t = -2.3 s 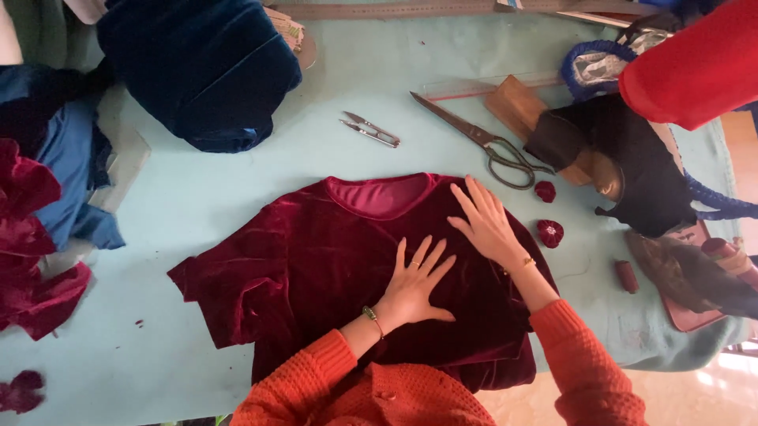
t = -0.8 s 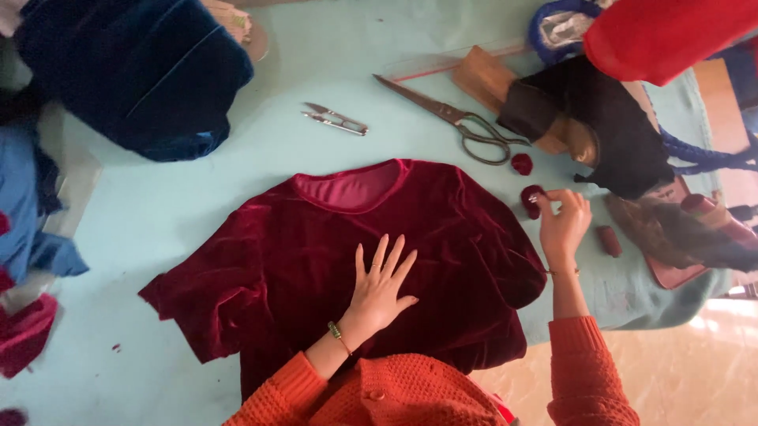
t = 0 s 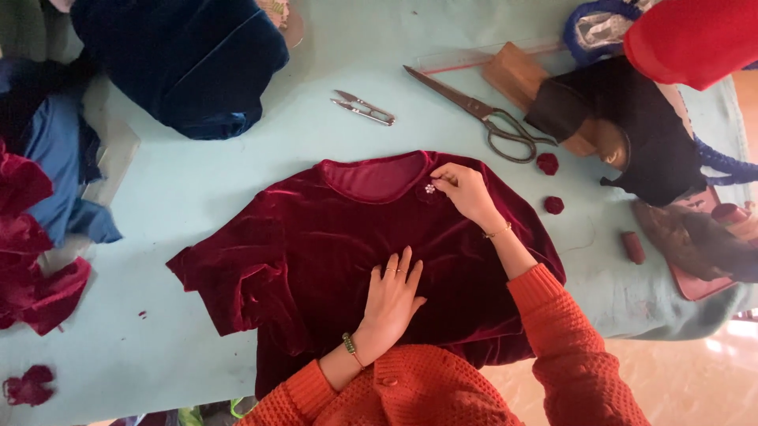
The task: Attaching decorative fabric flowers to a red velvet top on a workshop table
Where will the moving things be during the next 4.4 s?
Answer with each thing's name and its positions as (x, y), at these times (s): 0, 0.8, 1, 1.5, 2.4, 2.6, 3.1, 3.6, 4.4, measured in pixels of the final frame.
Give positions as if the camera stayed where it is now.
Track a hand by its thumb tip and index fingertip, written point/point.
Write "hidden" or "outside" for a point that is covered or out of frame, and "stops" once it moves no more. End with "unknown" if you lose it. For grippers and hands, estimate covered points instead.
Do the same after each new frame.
medium red fabric flower: (547, 163) (548, 163) (549, 161) (426, 209) (426, 217) stops
small red fabric flower: (553, 205) (553, 205) (553, 205) (553, 205) (546, 203) (456, 233) (421, 238) stops
left hand: (423, 301)/(420, 264) (431, 204)/(426, 154) (432, 213)/(425, 153) (414, 228)/(424, 155) (395, 285)/(383, 223) (395, 315)/(390, 255) (391, 327)/(396, 273) (407, 327)/(409, 320) (415, 347)/(416, 338)
right hand: (436, 184)/(432, 175) (538, 171)/(550, 156) (542, 163)/(544, 159) (426, 207)/(425, 199) (540, 203)/(549, 207) (457, 223)/(460, 229) (461, 246)/(465, 237) (559, 283)/(559, 287) (617, 245)/(623, 227)

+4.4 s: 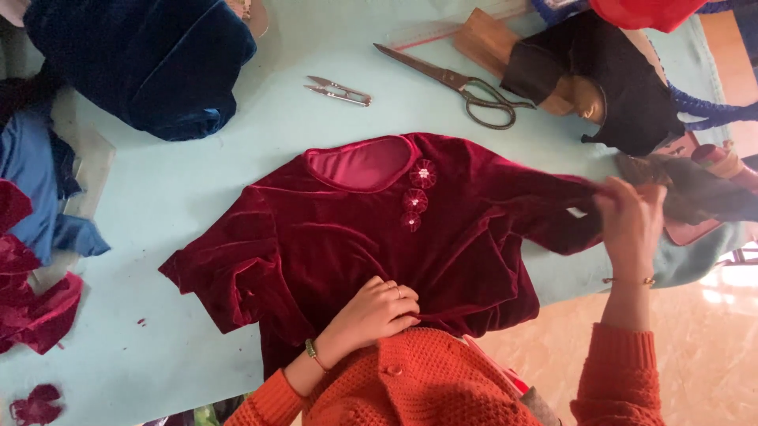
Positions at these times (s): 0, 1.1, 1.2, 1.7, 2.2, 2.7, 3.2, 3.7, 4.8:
large red fabric flower: (423, 174) (423, 174) (423, 174) (425, 160) stops
left hand: (417, 319)/(416, 311) (392, 135)/(396, 119) (407, 145)/(412, 133) (401, 149)/(415, 135) (401, 148)/(414, 135) (403, 151)/(415, 136) (398, 152)/(412, 137) (398, 215)/(399, 184) (412, 283)/(406, 275)
right hand: (602, 195)/(606, 177) (461, 140)/(471, 127) (448, 148)/(453, 138) (432, 157)/(435, 153) (435, 164)/(435, 156) (430, 185)/(429, 183) (433, 200)/(429, 194) (422, 214)/(420, 211) (456, 262)/(461, 257)

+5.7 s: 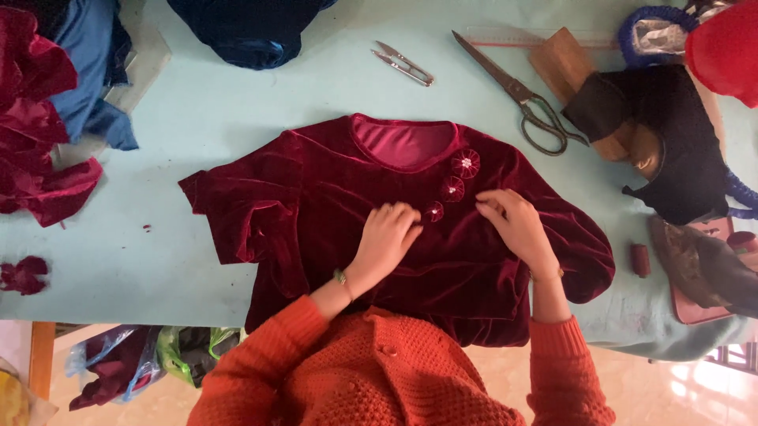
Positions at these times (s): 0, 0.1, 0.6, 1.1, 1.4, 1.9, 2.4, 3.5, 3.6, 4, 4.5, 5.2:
large red fabric flower: (465, 163) (465, 163) (465, 163) (465, 165) (461, 179) stops
medium red fabric flower: (452, 189) (452, 189) (466, 207) stops
small red fabric flower: (435, 212) (434, 211) (436, 194) stops
left hand: (422, 232)/(418, 222) (428, 221)/(423, 207) (436, 200)/(431, 191) (431, 197)/(435, 192) (428, 194)/(433, 191) (431, 198)/(435, 194) (432, 194)/(435, 192) (397, 270)/(399, 254) (397, 270)/(399, 254) (396, 270)/(398, 254) (439, 197)/(461, 174) (442, 166)/(462, 131)
right hand: (478, 208)/(476, 199) (469, 195)/(470, 188) (479, 207)/(476, 210) (471, 168)/(480, 158) (470, 178)/(471, 176) (474, 194)/(476, 185) (472, 203)/(470, 203) (424, 295)/(430, 286) (425, 293)/(431, 286) (428, 291)/(433, 289) (430, 289)/(437, 288) (437, 277)/(442, 278)

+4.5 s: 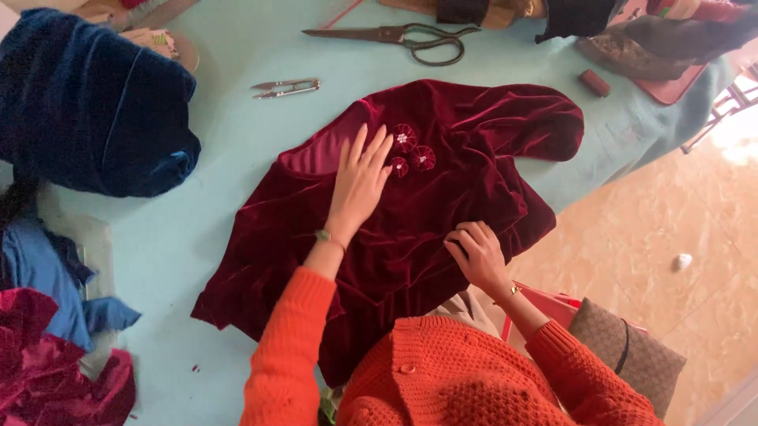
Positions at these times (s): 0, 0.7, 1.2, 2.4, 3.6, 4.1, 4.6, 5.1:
left hand: (392, 166)/(393, 135) (377, 141)/(371, 101) (373, 141)/(371, 102) (396, 173)/(395, 157) (386, 275)/(361, 237) (382, 268)/(362, 239) (383, 213)/(378, 210) (386, 152)/(376, 127)
right hand: (444, 241)/(449, 236) (441, 228)/(446, 226) (422, 157)/(423, 145) (415, 148)/(418, 138) (423, 206)/(424, 171) (451, 199)/(443, 165) (455, 155)/(444, 145) (413, 131)/(413, 125)

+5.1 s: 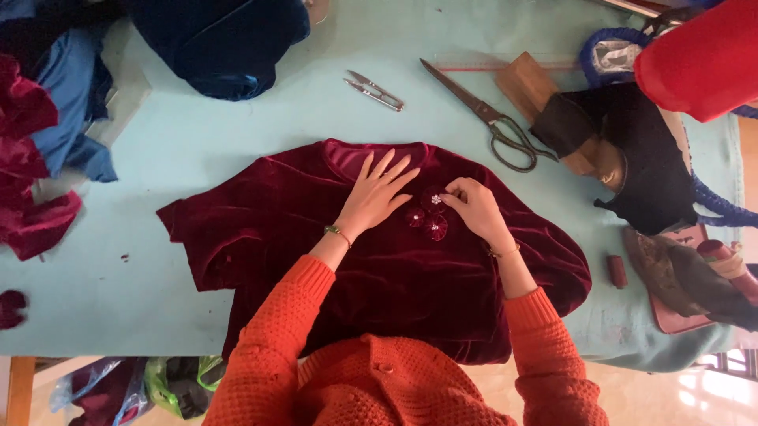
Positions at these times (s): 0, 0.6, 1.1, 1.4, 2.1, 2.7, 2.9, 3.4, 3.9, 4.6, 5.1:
medium red fabric flower: (436, 227) (436, 227) (434, 226) (430, 217) (425, 216) stops
small red fabric flower: (416, 218) (416, 215) (416, 219) (410, 237) (407, 235) (400, 235) stops
left hand: (410, 196)/(417, 172) (415, 220)/(406, 211) (415, 224)/(409, 210) (406, 241)/(405, 233) (400, 237)/(403, 232) (392, 235)/(394, 230) (395, 235)/(397, 230) (385, 242)/(385, 231) (419, 215)/(413, 205) (409, 214)/(405, 203) (403, 235)/(398, 228)
right hand: (443, 197)/(447, 191) (447, 176)/(439, 171) (438, 222)/(439, 215) (435, 213)/(434, 211) (431, 209)/(432, 210) (427, 208)/(427, 210) (427, 207)/(428, 208) (468, 253)/(469, 246) (433, 285)/(434, 280) (425, 248)/(426, 244) (428, 212)/(428, 210)

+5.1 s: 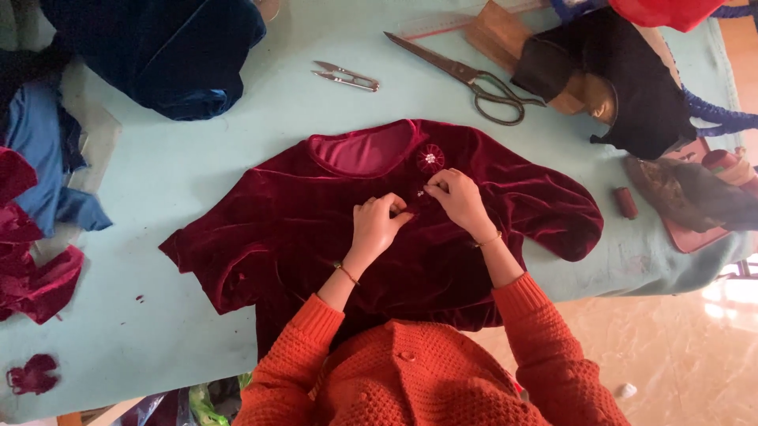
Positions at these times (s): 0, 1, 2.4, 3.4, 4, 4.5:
left hand: (410, 216)/(403, 210) (413, 207)/(404, 199) (404, 220)/(397, 215) (407, 275)/(402, 267) (449, 248)/(445, 200) (466, 306)/(465, 268)
right hand: (430, 188)/(429, 186) (453, 184)/(451, 178) (428, 186)/(429, 183) (435, 283)/(442, 282) (501, 262)/(500, 259) (583, 178)/(589, 185)

